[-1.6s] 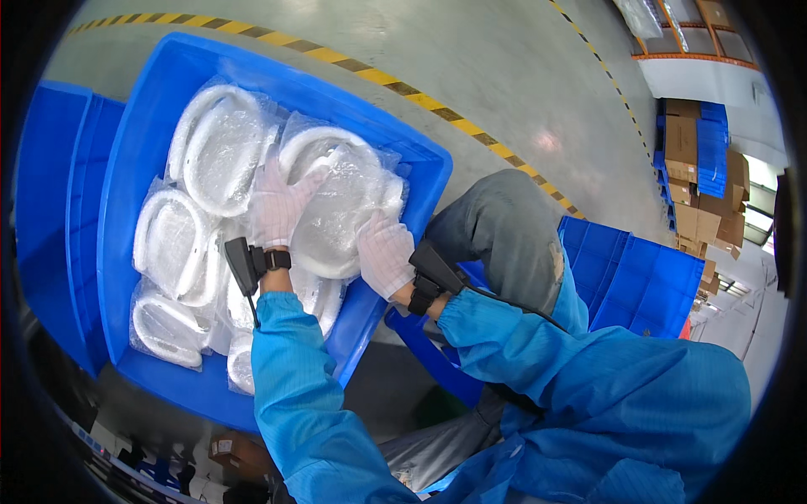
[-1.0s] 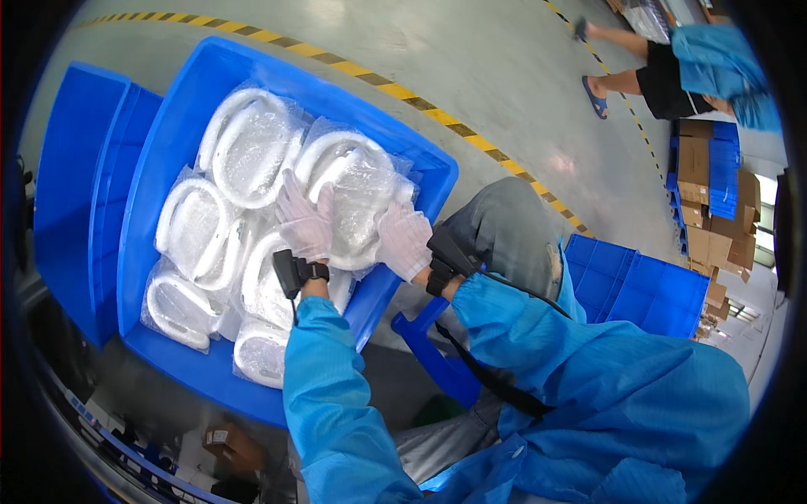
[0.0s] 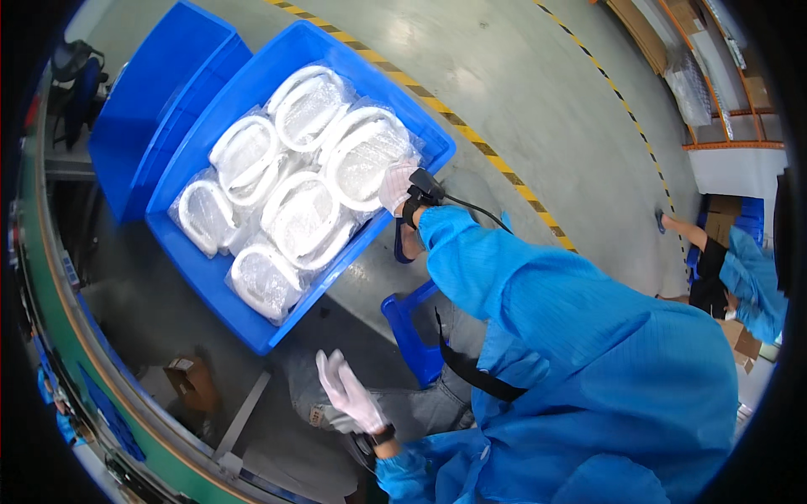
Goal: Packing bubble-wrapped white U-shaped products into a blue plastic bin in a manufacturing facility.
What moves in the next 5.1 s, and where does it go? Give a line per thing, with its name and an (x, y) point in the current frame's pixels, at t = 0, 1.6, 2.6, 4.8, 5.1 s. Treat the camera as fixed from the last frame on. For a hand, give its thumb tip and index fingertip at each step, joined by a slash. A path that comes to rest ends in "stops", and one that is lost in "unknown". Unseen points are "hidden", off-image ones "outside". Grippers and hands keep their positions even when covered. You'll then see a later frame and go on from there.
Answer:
left hand: (345, 368)/(326, 356) outside outside outside outside
right hand: (388, 188)/(395, 178) (410, 312)/(406, 294) (382, 329)/(381, 316) outside unknown

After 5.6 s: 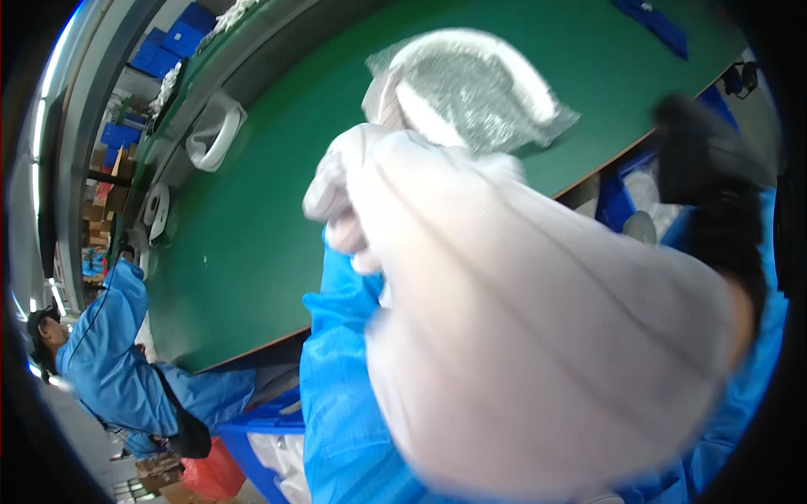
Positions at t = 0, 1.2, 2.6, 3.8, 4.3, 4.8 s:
bubble-wrapped white U-shaped product: (469, 94) (410, 108) stops
bubble-wrapped white U-shaped product: (216, 132) (216, 132) (216, 132) (261, 95) (388, 119) (644, 286)
left hand: (361, 91)/(381, 86) (578, 144)/(587, 89) (720, 262)/(730, 244) (247, 110)/(250, 112) (349, 177)/(324, 147) (566, 332)/(547, 266)
right hand: (436, 361)/(397, 313) (496, 24)/(486, 17) (486, 33)/(483, 28) (470, 40)/(465, 32) (545, 81)/(503, 66) (654, 303)/(648, 292)

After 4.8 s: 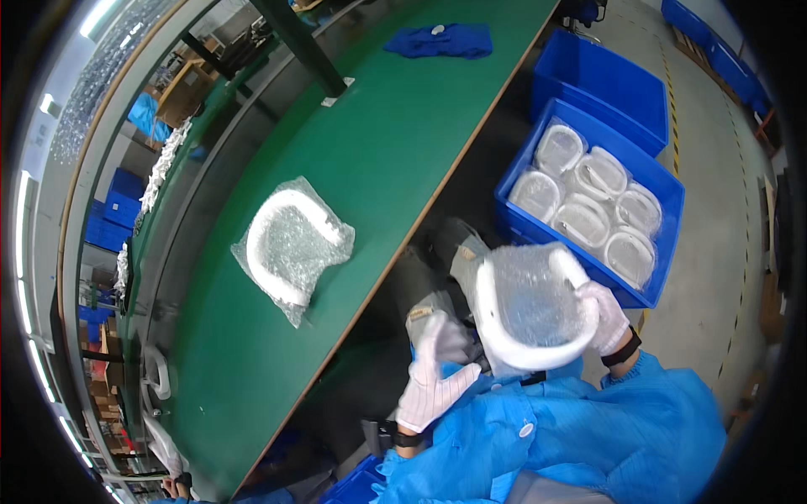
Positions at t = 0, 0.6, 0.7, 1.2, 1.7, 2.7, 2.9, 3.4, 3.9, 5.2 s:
bubble-wrapped white U-shaped product: (294, 247) (294, 247) (294, 247) (294, 247) (294, 247) (294, 247) (285, 255) (285, 244) (446, 185) (583, 212)
bubble-wrapped white U-shaped product: (532, 306) (415, 154) (406, 144) (384, 128) (204, 303) (252, 297) (278, 297) (302, 280) (524, 241) (595, 221)
left hand: (475, 370)/(442, 323) (374, 182)/(349, 168) (365, 172)/(345, 161) (351, 153)/(331, 136) (243, 297)/(222, 280) (266, 356)/(258, 335) (269, 315)/(254, 317) (261, 301)/(248, 289) (351, 249)/(353, 235) (574, 241)/(575, 245)
right hand: (580, 302)/(572, 293) (472, 113)/(463, 151) (468, 103)/(463, 135) (404, 104)/(402, 79) (351, 150)/(336, 90) (324, 251)/(321, 205) (295, 242)/(324, 218) (287, 257)/(315, 224) (485, 230)/(491, 187) (594, 229)/(593, 220)

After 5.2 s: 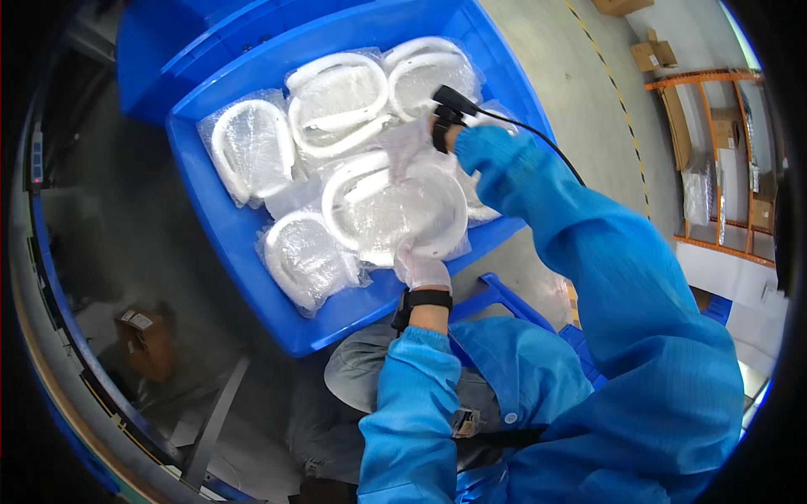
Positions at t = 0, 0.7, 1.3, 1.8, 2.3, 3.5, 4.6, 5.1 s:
bubble-wrapped white U-shaped product: (376, 204) (372, 214) (380, 197) (384, 194) (374, 208) (448, 451) hidden hidden
bubble-wrapped white U-shaped product: (411, 214) (408, 220) (405, 217) (406, 216) (397, 228) (469, 446) hidden hidden
bubble-wrapped white U-shaped product: outside outside outside outside outside outside (169, 503) (262, 494)
left hand: (404, 238)/(405, 228) (383, 269)/(354, 246) (341, 227)/(321, 215) (352, 231)/(324, 218) (361, 225)/(327, 215) outside outside outside
right hand: (399, 177)/(383, 162) (407, 167)/(407, 155) (424, 203)/(425, 172) (430, 184)/(440, 161) (376, 179)/(373, 150) (407, 467)/(404, 471) unknown

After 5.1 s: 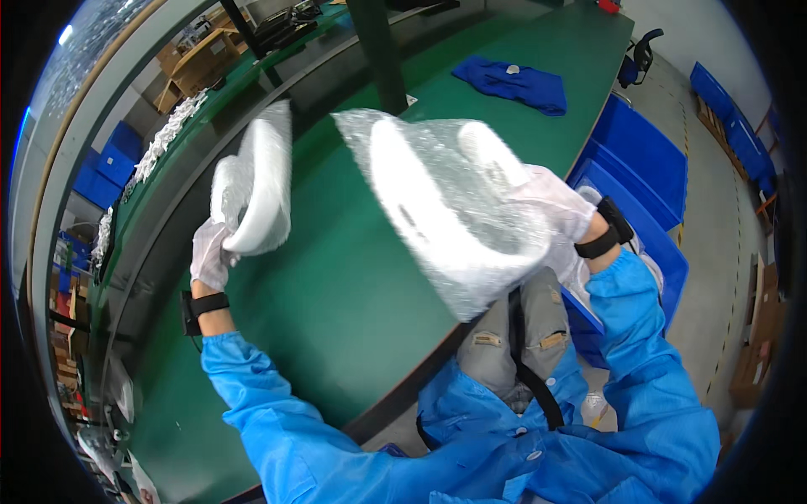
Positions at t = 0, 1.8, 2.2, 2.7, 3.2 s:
bubble-wrapped white U-shaped product: (255, 186) (392, 302) (390, 306) (392, 296) (383, 300)
bubble-wrapped white U-shaped product: (448, 208) (440, 292) (427, 280) (432, 284) (418, 280)
left hand: (229, 224)/(232, 224) (303, 265)/(292, 279) (312, 255)/(301, 256) (368, 282)/(310, 251) (369, 307)/(331, 331)
right hand: (506, 196)/(493, 185) (485, 259)/(473, 221) (464, 244)/(466, 199) (446, 239)/(448, 214) (416, 244)/(454, 223)

